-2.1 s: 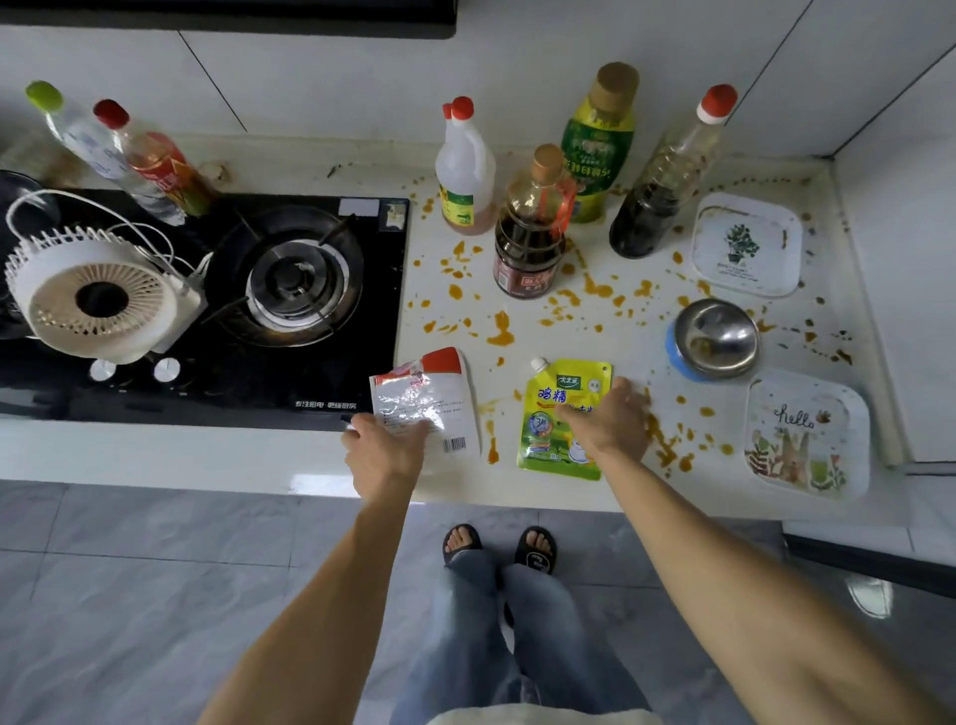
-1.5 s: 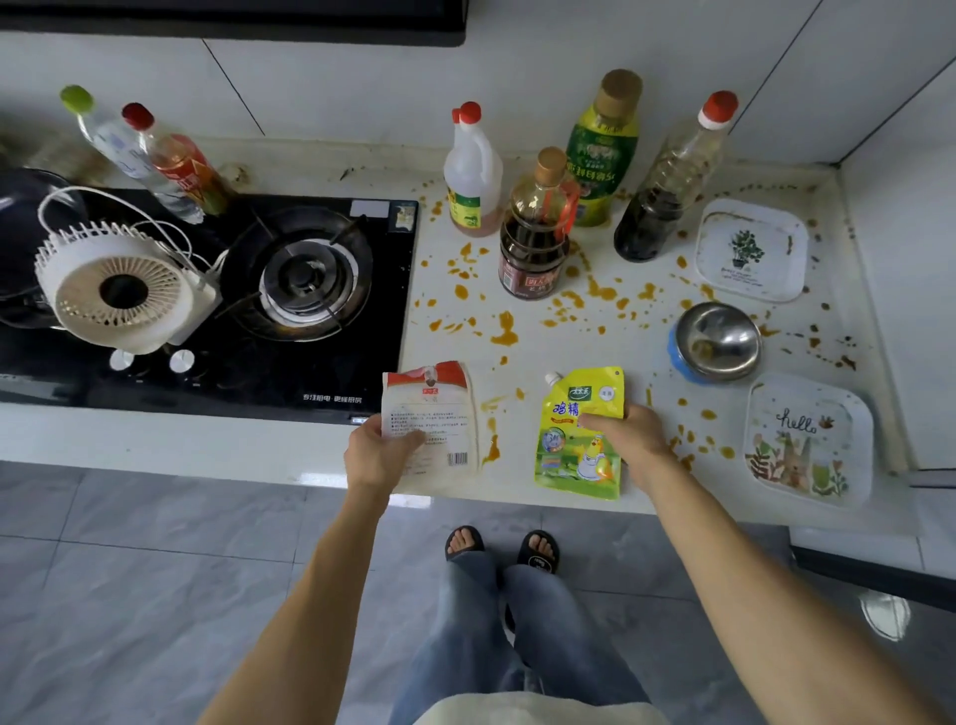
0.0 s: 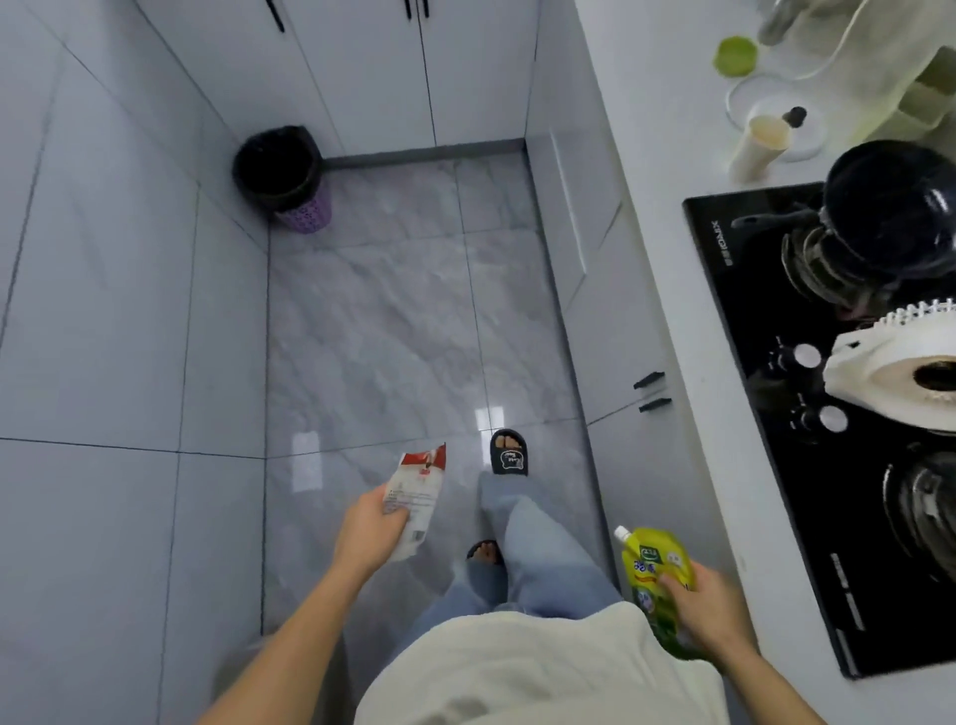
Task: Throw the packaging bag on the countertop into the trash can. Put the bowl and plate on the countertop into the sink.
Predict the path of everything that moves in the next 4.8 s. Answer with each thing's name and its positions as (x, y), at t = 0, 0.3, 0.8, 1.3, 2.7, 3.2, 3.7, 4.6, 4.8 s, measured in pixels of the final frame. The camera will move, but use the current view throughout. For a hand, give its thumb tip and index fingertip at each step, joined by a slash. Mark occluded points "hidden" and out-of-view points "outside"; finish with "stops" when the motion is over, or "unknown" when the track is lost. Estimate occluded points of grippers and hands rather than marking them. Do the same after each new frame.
white and red packaging bag: (415, 498) (386, 449) (311, 425) (246, 242) (223, 154) (279, 200) (286, 192) stops
yellow-green spouted pouch: (660, 583) (620, 449) (483, 272) (466, 228) (295, 128) (310, 189) stops
left hand: (398, 513)/(413, 502) (370, 454)/(380, 444) (292, 419)/(301, 415) (218, 223)/(228, 222) (195, 120)/(205, 124) (259, 176)/(263, 179) (228, 157)/(234, 159) (156, 102)/(159, 103) (191, 71)/(196, 79)
right hand: (667, 581)/(665, 581) (618, 434)/(616, 440) (465, 244)/(467, 251) (448, 200)/(444, 202) (266, 83)/(263, 86) (288, 154)/(293, 162) (299, 128)/(298, 135) (323, 94)/(327, 103) (322, 159)/(325, 165)

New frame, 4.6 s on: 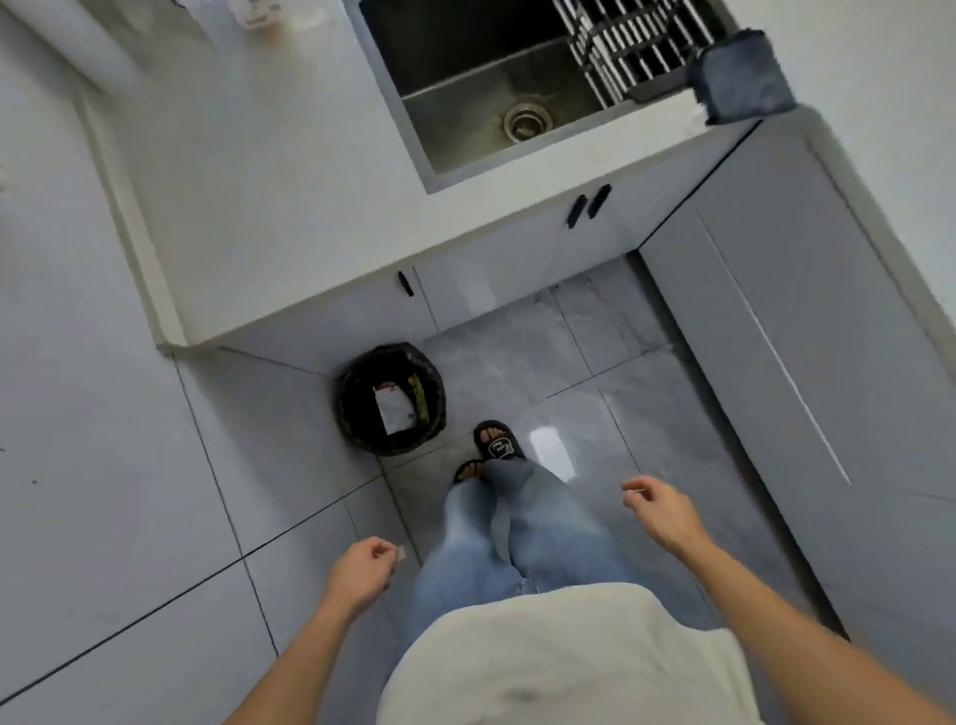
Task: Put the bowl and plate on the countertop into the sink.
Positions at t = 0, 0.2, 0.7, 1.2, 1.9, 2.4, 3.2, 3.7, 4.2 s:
left hand: (387, 564)/(396, 569) (431, 518)/(440, 525) (671, 533)/(664, 543) (757, 518)/(747, 534) outside outside outside outside outside
right hand: (631, 499)/(623, 493) (672, 604)/(662, 594) outside outside outside outside outside outside outside

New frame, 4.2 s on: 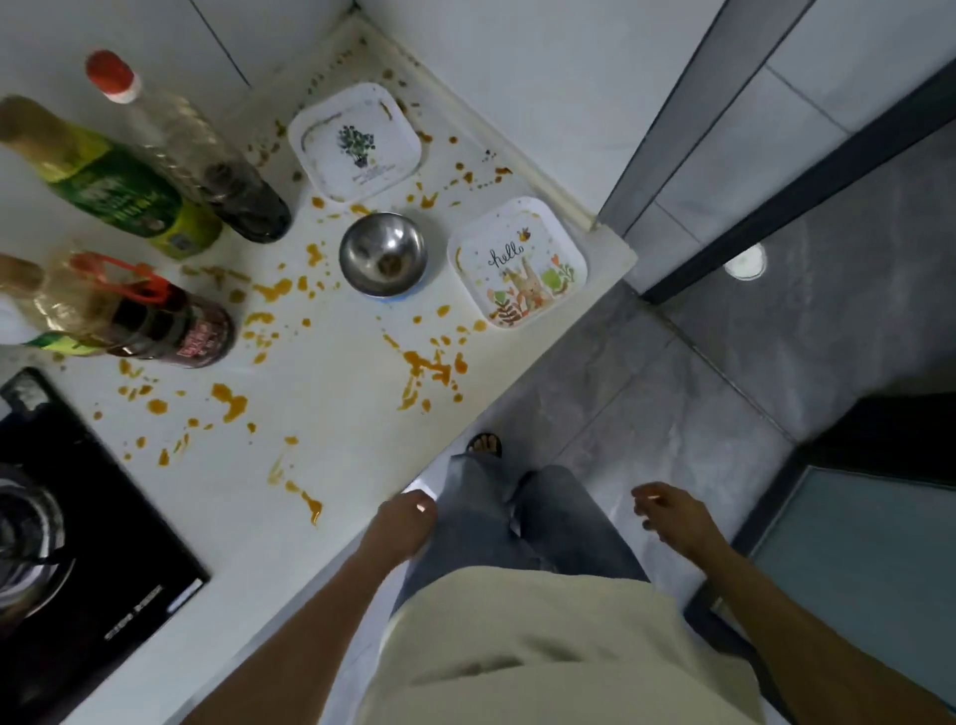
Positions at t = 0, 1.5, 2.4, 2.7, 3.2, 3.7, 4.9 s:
square plate with plant print: (356, 143) (356, 149) (460, 201) (498, 240) (522, 267) (549, 280) (478, 357)
square plate with hello rabbit print: (518, 262) (515, 271) (548, 256) hidden hidden hidden hidden
steel bowl with blue outside: (382, 254) (382, 254) (382, 254) (382, 254) (382, 254) (383, 268) (460, 573)
left hand: (439, 524)/(434, 552) (314, 175)/(292, 170) (382, 189)/(381, 195) (427, 232)/(430, 242) (386, 281)/(388, 286) (380, 292)/(368, 296) (481, 602)/(480, 596)
right hand: (645, 502)/(635, 499) (563, 235)/(566, 237) (572, 192)/(553, 222) (560, 191)/(541, 213) (570, 232)/(561, 229) (594, 247)/(587, 250) (479, 311)/(481, 320)

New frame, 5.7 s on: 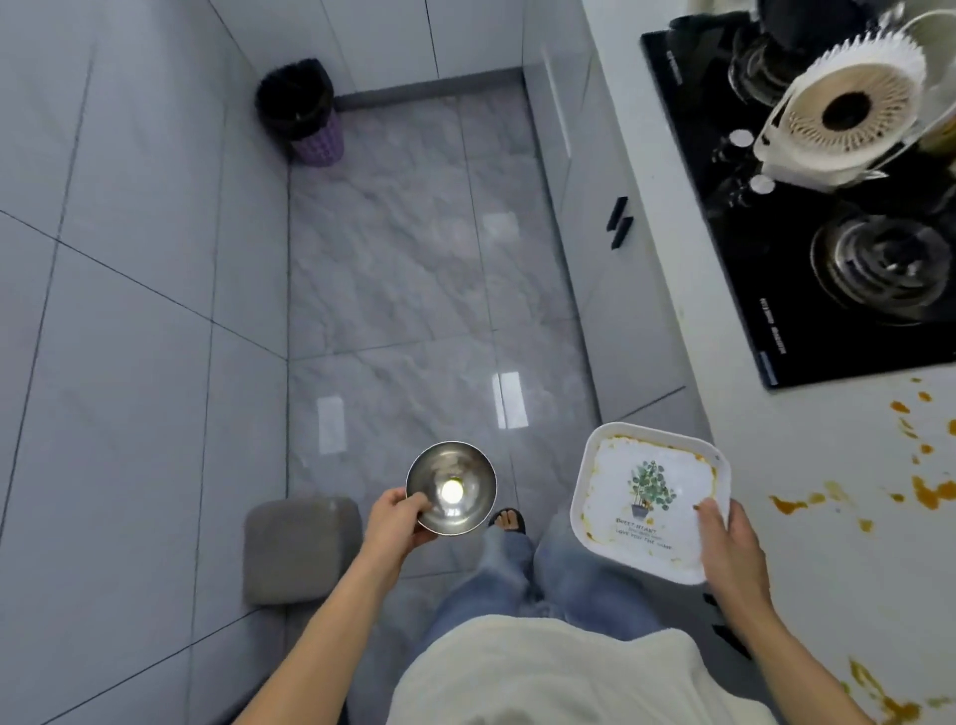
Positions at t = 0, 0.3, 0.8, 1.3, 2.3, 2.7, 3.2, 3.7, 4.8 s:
square plate with plant print: (650, 501) (637, 411) (532, 211) (499, 111) outside outside outside outside outside
steel bowl with blue outside: (451, 487) (438, 349) (363, 250) (328, 68) outside outside outside outside outside
left hand: (424, 509)/(425, 503) (417, 399)/(415, 394) (358, 323)/(359, 321) (332, 158)/(326, 152) (310, 17)/(308, 15) outside outside outside outside
right hand: (708, 501)/(702, 494) (689, 404)/(683, 410) (570, 191)/(564, 198) (528, 86)/(526, 99) outside outside outside outside outside

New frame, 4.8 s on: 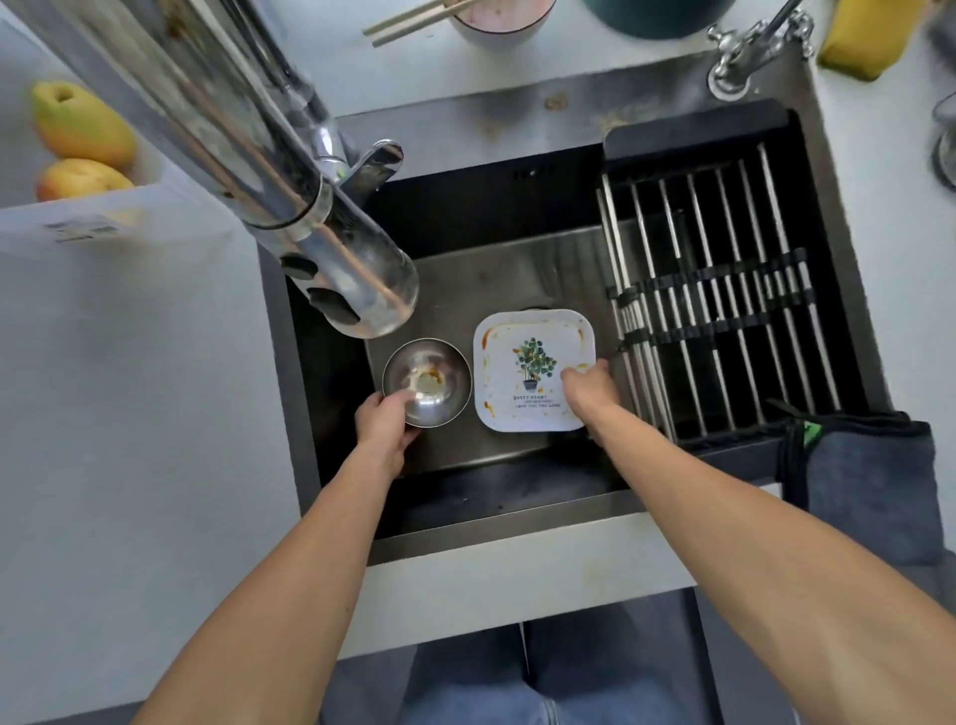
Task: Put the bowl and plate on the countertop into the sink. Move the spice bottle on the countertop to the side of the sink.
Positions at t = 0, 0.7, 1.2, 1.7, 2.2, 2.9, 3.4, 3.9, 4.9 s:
left hand: (414, 398)/(408, 389) (387, 482)/(405, 472) (434, 579)/(447, 589) (655, 719)/outside outside outside outside outside outside
right hand: (570, 373)/(588, 370) (659, 457)/(632, 437) (760, 677)/(736, 663) outside outside outside outside outside outside

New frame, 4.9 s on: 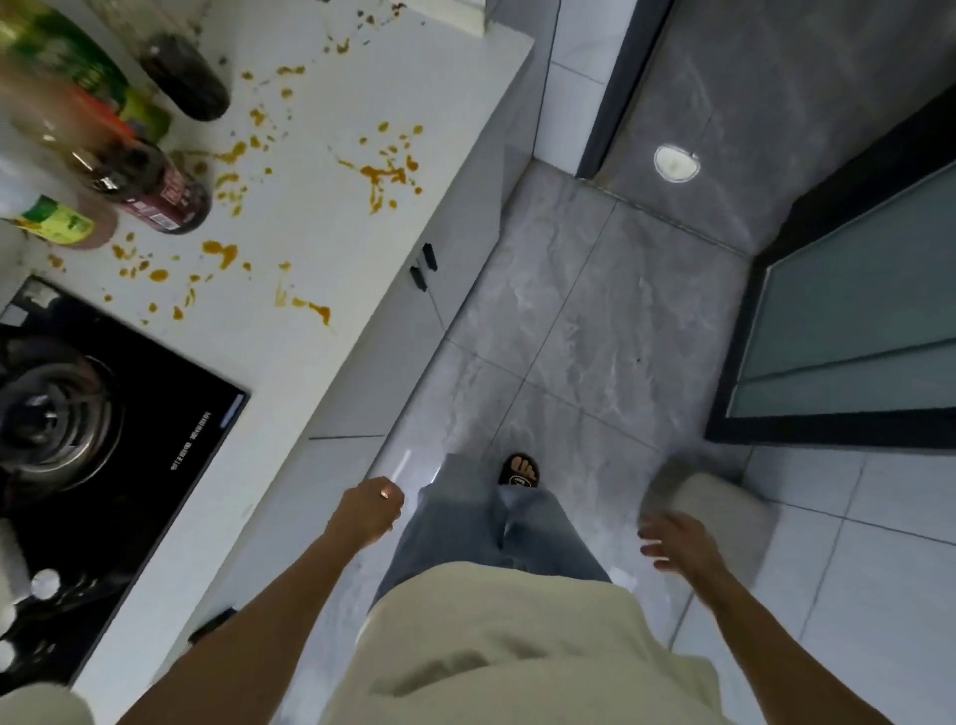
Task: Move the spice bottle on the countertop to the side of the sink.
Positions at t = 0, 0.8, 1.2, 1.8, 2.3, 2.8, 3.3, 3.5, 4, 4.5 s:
sauce bottle with gold cap and red handle: (119, 161) (119, 161) (119, 161) (119, 161) (102, 173) (103, 194) (222, 311) (256, 355) (420, 478) (603, 595)
clear dark-sauce bottle with red cap: (161, 48) (161, 48) (161, 48) (161, 48) (148, 36) (199, 40) (309, 112) (335, 131) (309, 256) (289, 501)
left hand: (399, 495)/(394, 504) (376, 395)/(389, 399) (361, 322)/(374, 320) (152, 152)/(96, 202) (119, 119)/(73, 168) (101, 132)/(60, 170) (222, 258)/(170, 289) (258, 302)/(207, 342) (407, 429)/(395, 492) (584, 578)/(607, 637)
right hand: (652, 524)/(644, 527) (574, 305)/(573, 312) (490, 198)/(490, 208) (209, 87)/(216, 60) (151, 85)/(165, 39) (197, 84)/(194, 33) (315, 149)/(294, 105) (350, 168)/(321, 130) (358, 266)/(303, 250) (353, 503)/(285, 513)

